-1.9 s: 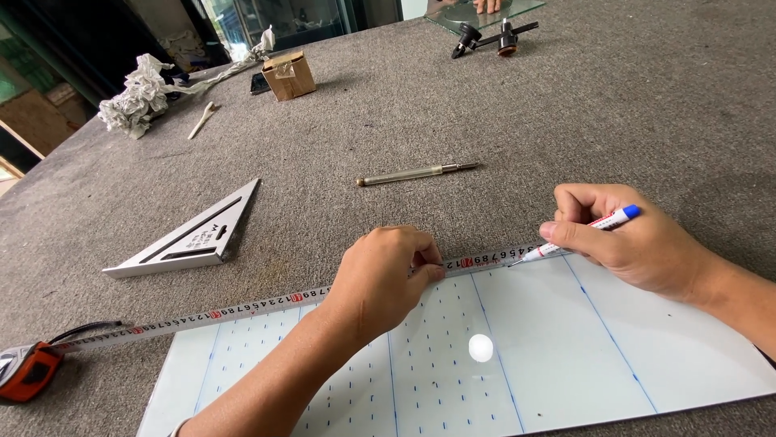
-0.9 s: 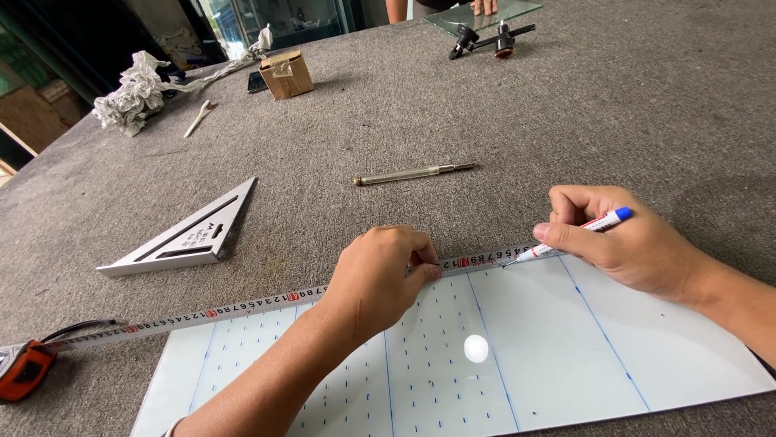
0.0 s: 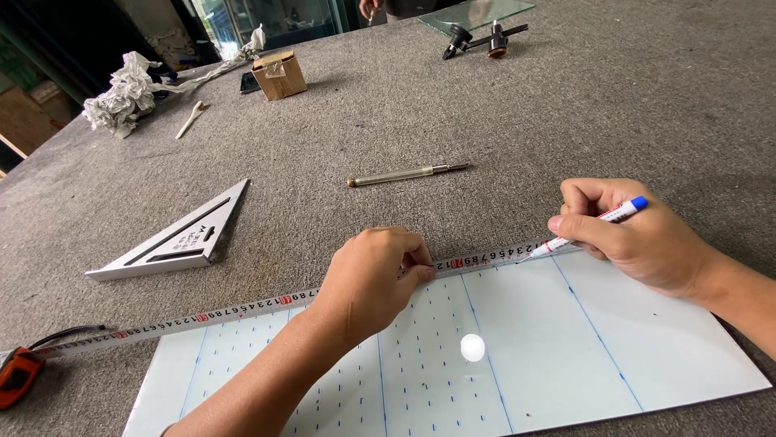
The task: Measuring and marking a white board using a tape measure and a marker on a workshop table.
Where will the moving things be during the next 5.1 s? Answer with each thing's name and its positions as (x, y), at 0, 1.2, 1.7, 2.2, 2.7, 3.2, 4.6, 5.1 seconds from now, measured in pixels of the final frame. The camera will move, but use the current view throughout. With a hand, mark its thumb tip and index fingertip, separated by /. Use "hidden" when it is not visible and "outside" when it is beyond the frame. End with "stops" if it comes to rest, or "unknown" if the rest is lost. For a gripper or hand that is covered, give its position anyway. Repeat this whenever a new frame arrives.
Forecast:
white marker with blue end: (589, 227) (599, 223) (606, 221) (604, 222) (605, 224) (610, 211) hidden hidden
left hand: (428, 272)/(424, 275) (428, 272)/(423, 276) (428, 274)/(423, 277) (428, 275)/(422, 277) (427, 275)/(423, 278) (429, 276)/(424, 278) (397, 272)/(401, 271) unknown
right hand: (550, 225)/(596, 232) (559, 221)/(608, 227) (569, 218)/(617, 223) (568, 217)/(615, 224) (569, 219)/(616, 224) (577, 198)/(618, 216) unknown

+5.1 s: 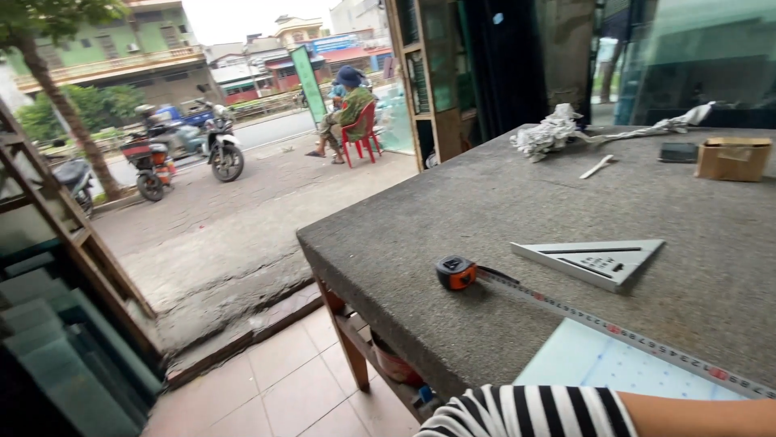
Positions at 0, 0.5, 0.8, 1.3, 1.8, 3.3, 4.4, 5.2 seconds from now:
orange and black tape measure with extended blade: (630, 341) (632, 338) (640, 339) (640, 340) (649, 341) (651, 343) stops

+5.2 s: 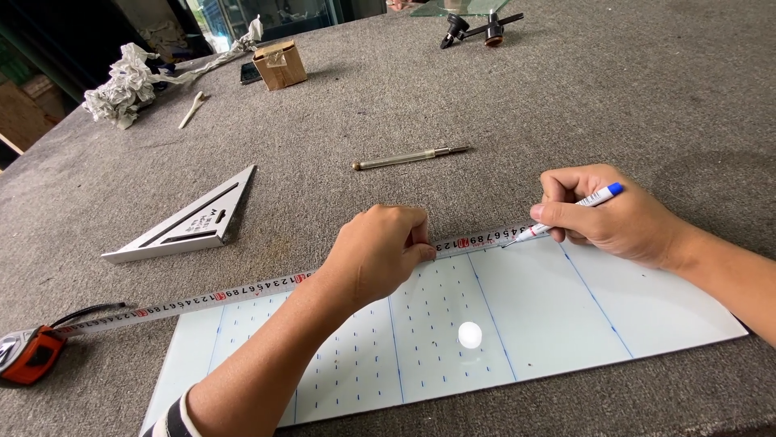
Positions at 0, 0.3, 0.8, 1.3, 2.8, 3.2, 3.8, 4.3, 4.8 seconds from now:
white marker with blue end: (567, 212) (571, 209) (567, 213) (569, 212) (584, 207) (584, 208) (587, 206) (602, 200) (602, 201)
right hand: (531, 212)/(570, 220) (533, 209)/(572, 218) (532, 212)/(570, 221) (534, 210)/(574, 218) (549, 206)/(592, 212) (548, 206)/(591, 214) (551, 205)/(596, 211) (565, 199)/(611, 200) (565, 200)/(610, 202)

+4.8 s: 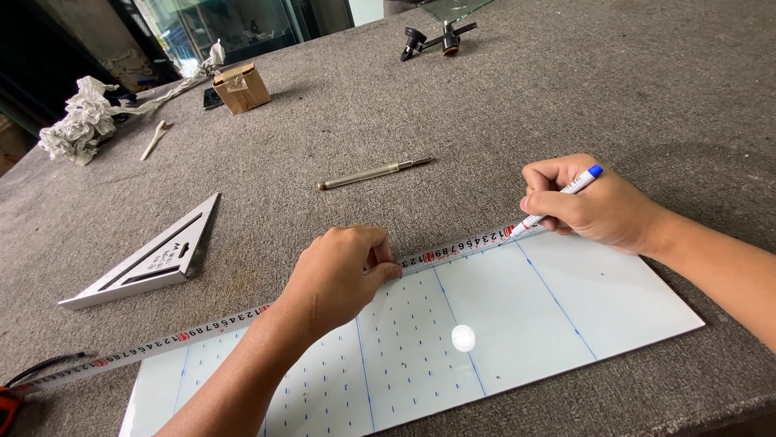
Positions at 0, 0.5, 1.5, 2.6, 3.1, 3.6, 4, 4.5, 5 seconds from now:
white marker with blue end: (554, 203) (553, 205) (556, 202) (510, 232) (508, 233) (508, 232) (513, 228) (528, 221) (525, 224)
right hand: (521, 204)/(562, 204) (520, 205)/(561, 205) (520, 203)/(565, 197) (476, 240)/(505, 246) (476, 239)/(503, 246) (476, 238)/(505, 246) (479, 233)/(509, 239) (494, 224)/(533, 226) (491, 228)/(529, 232)

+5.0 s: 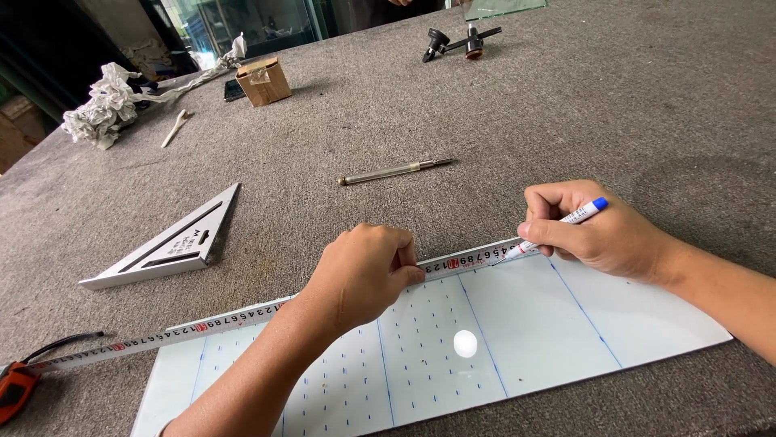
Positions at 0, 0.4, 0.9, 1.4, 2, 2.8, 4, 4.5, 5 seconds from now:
white marker with blue end: (554, 228) (554, 229) (560, 227) (571, 222) (570, 223) (590, 213) (588, 214) (591, 215) (598, 220)
orange and black tape measure with extended blade: (238, 318) (238, 318) (238, 319) (238, 320) (238, 319) (239, 318) (238, 319) (237, 320) (229, 332)
right hand: (518, 231)/(558, 237) (518, 231)/(557, 239) (523, 227)/(561, 234) (533, 223)/(577, 224) (535, 224)/(578, 225) (552, 215)/(597, 212) (550, 217)/(594, 216) (553, 220)/(596, 216) (557, 225)/(601, 216)

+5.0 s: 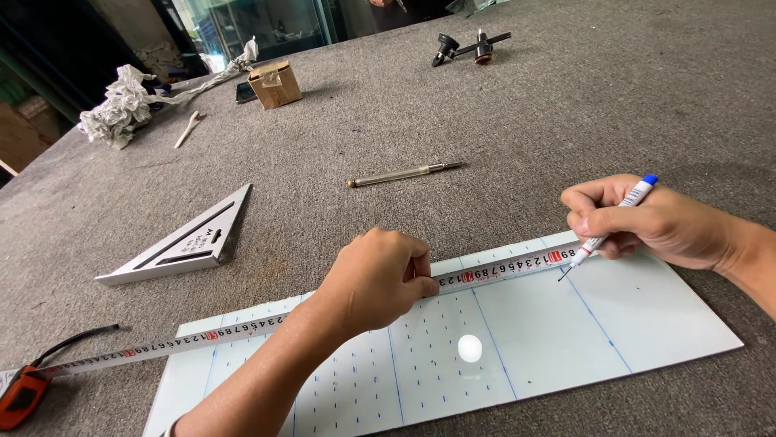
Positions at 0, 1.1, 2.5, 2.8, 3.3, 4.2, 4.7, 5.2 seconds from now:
white marker with blue end: (610, 225) (557, 254) (573, 243) (572, 244) (571, 244) (575, 241) (588, 235) (588, 235)
right hand: (569, 229)/(613, 221) (523, 261)/(552, 266) (536, 248)/(576, 247) (535, 249)/(577, 251) (535, 250)/(573, 253) (541, 243)/(580, 245) (550, 238)/(591, 241) (549, 239)/(586, 245)

